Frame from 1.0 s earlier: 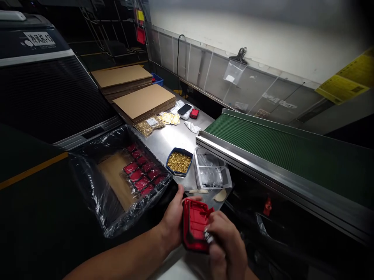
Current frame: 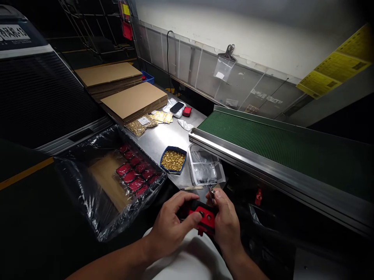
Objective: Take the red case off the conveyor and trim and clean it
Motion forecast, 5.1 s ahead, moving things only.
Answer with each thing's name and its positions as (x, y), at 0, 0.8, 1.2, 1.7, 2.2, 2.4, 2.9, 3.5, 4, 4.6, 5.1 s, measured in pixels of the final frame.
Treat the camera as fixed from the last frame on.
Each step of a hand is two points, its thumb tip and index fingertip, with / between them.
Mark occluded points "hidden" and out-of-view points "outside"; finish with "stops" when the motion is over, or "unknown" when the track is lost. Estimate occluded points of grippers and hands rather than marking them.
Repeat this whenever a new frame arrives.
red and black plastic case: (202, 217) (203, 209) (208, 208) (208, 211) (199, 218) (187, 214) (175, 213) (183, 208) (180, 207) (164, 217) (152, 214)
small metal trimming tool: (212, 194) (223, 192) (228, 190) (231, 189) (238, 182) (206, 197) (200, 198) hidden hidden (200, 199) (200, 199)
left hand: (199, 214)/(199, 201) (197, 225)/(194, 200) (201, 217)/(196, 198) (204, 209)/(197, 208) (196, 197)/(209, 195) (181, 190)/(202, 190) (163, 191)/(185, 186) (184, 233)/(186, 183) (182, 229)/(186, 185) (158, 197)/(164, 195) (150, 198)/(154, 195)
right hand: (218, 191)/(210, 202) (228, 190)/(215, 192) (234, 192)/(221, 192) (235, 192)/(222, 196) (231, 186)/(225, 184) (206, 196)/(207, 197) (200, 202)/(202, 200) (199, 208)/(196, 192) (206, 188)/(206, 192) (201, 177)/(208, 176) (207, 175)/(207, 179)

